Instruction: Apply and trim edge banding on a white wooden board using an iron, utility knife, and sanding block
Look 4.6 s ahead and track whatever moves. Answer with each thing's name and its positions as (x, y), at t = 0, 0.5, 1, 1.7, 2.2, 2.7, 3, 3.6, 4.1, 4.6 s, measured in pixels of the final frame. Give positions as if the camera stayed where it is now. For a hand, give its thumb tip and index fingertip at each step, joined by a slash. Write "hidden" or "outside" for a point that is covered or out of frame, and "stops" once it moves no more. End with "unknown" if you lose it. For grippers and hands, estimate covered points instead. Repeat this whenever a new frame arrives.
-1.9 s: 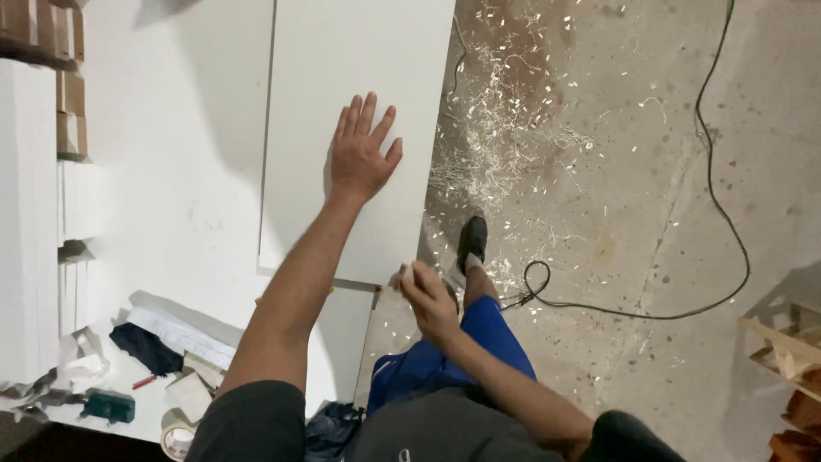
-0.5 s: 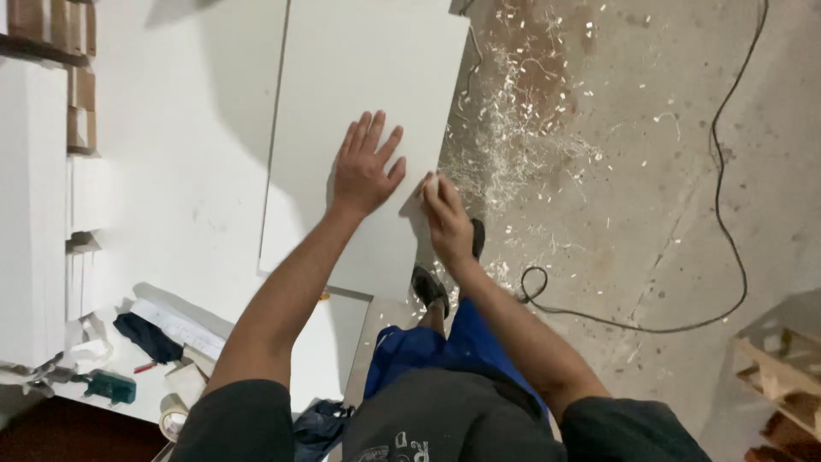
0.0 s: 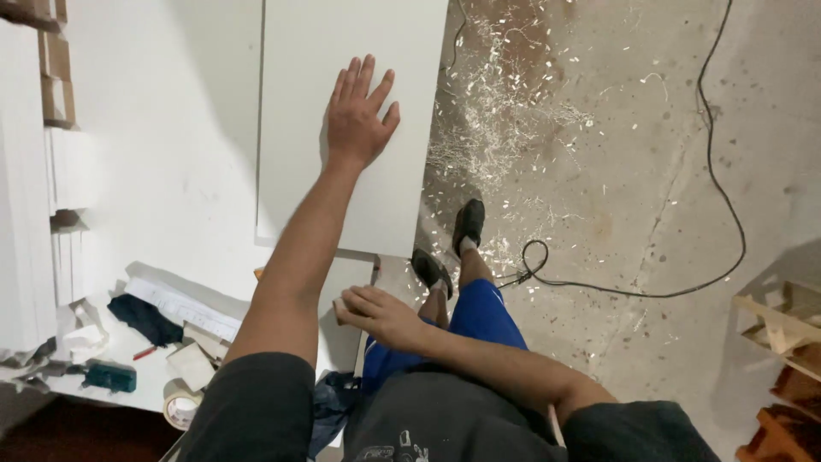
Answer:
orange blade scraper: (259, 273) (259, 273) (394, 286) (402, 277) (414, 226) (433, 112) (449, 32) (521, 18) (504, 181) (362, 266)
left hand: (393, 103)/(392, 72) (394, 105)/(394, 74) (397, 104)/(397, 74) (397, 105)/(396, 75) (399, 101)/(398, 72) (398, 100)/(400, 70) (398, 100)/(401, 71) (398, 97)/(399, 69) (512, 167)/(506, 156) (433, 320)/(419, 316)
right hand: (358, 318)/(339, 310) (295, 287)/(294, 275) (394, 286)/(390, 285) (404, 274)/(400, 272) (413, 222)/(412, 222) (432, 108)/(429, 110) (447, 27)/(447, 31) (521, 28)/(517, 15) (505, 189)/(497, 171) (376, 278)/(365, 252)

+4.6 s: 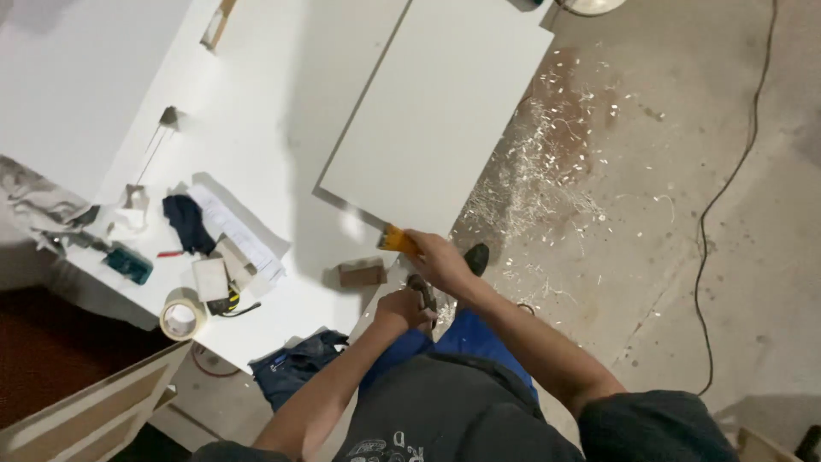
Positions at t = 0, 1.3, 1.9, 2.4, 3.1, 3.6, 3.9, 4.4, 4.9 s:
wooden sanding block: (362, 273) (475, 247) (480, 184) (455, 236) (476, 181) (452, 242) (514, 128) (470, 190) (490, 173)
orange blade scraper: (400, 241) (311, 222) stops
left hand: (434, 317)/(420, 312) (472, 132)/(466, 97) (474, 135)/(469, 101) (470, 131)/(467, 100) (468, 134)/(467, 104) (469, 134)/(468, 103) (471, 140)/(468, 108) stops
right hand: (406, 257)/(405, 232) (488, 245)/(490, 230) (471, 195)/(479, 182) (445, 250)/(449, 237) (479, 176)/(472, 175) (441, 254)/(446, 241) (501, 135)/(511, 119) (461, 201)/(461, 186) (480, 183)/(487, 169)

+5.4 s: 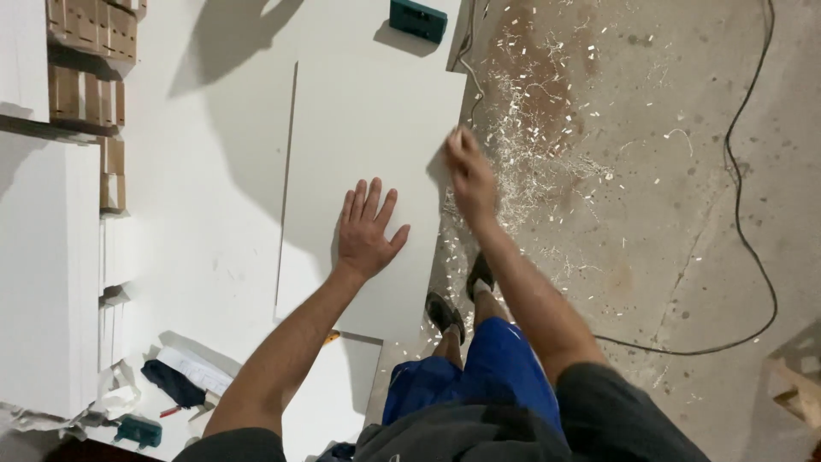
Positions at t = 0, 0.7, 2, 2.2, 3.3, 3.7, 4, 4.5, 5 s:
wooden sanding block: (457, 139) (444, 142) (419, 303) (409, 343) (358, 403) (354, 392) (350, 384) (346, 373) (346, 373)
orange blade scraper: (332, 336) (332, 336) (332, 336) (332, 336) (332, 336) (332, 336) (276, 366) (409, 378) (414, 353)
right hand: (444, 155)/(445, 136) (442, 142)/(434, 130) (417, 314)/(412, 306) (409, 353)/(404, 346) (364, 421)/(351, 413) (328, 389)/(319, 389) (337, 379)/(326, 374) (409, 371)/(405, 369) (413, 342)/(409, 340)

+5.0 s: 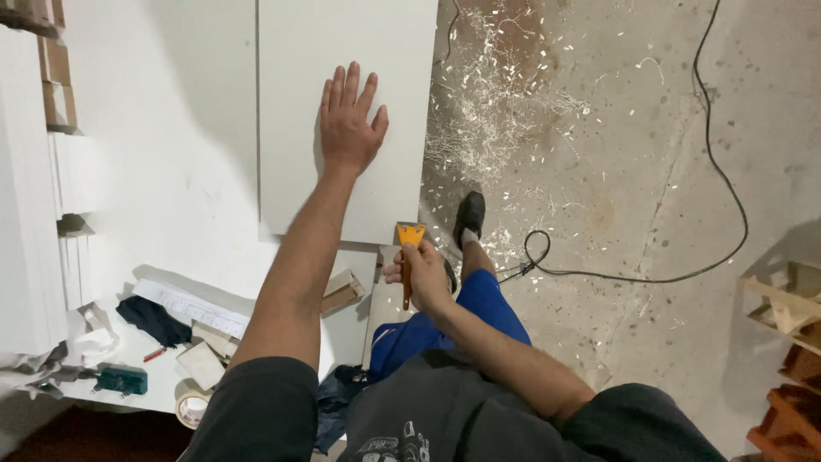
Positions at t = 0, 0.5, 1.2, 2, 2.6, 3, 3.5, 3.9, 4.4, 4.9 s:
orange blade scraper: (409, 248) (419, 144) outside (401, 229) (344, 325) stops
left hand: (382, 106)/(374, 75) (383, 105)/(375, 71) (380, 105)/(376, 73) (393, 206)/(388, 212) (264, 294)/(259, 303) (309, 131)/(291, 115) (314, 131)/(293, 114) (319, 133)/(296, 116) stops
right hand: (407, 242)/(403, 243) (416, 136)/(413, 140) outside (400, 253)/(397, 213) (318, 306)/(312, 302) (344, 231)/(327, 182) outside (412, 18)/(442, 7) (402, 284)/(400, 284) (422, 192)/(416, 201)

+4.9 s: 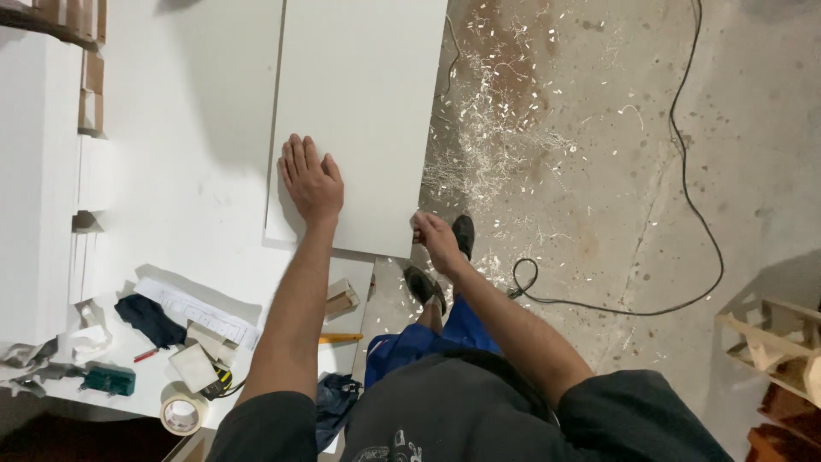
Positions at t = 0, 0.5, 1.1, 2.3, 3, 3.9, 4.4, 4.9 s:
wooden sanding block: (340, 299) (340, 299) (340, 299) (340, 299) (340, 299) (437, 62) (445, 20) (440, 18)
left hand: (328, 156)/(308, 140) (328, 156)/(308, 139) (327, 157)/(309, 140) (326, 157)/(306, 140) (330, 169)/(297, 135) (367, 123)/(335, 94) (370, 124)/(341, 91) (369, 122)/(339, 89)
right hand: (417, 214)/(411, 222) (426, 112)/(427, 126) outside/(452, 31) (431, 58)/(433, 71) (366, 277)/(358, 258) (429, 85)/(438, 62) (433, 38)/(443, 17) (430, 37)/(435, 16)

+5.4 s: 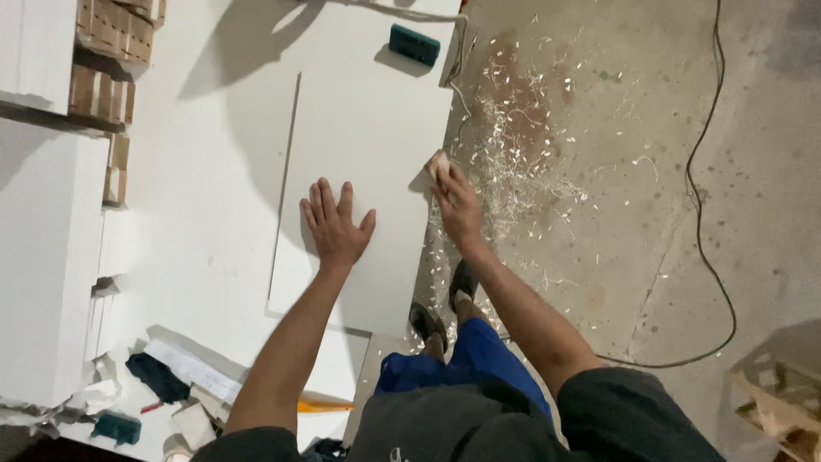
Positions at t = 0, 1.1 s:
wooden sanding block: (439, 167) (333, 382)
left hand: (373, 211)/(347, 184) (341, 241)/(327, 219)
right hand: (431, 187)/(439, 167) (374, 250)/(390, 208)

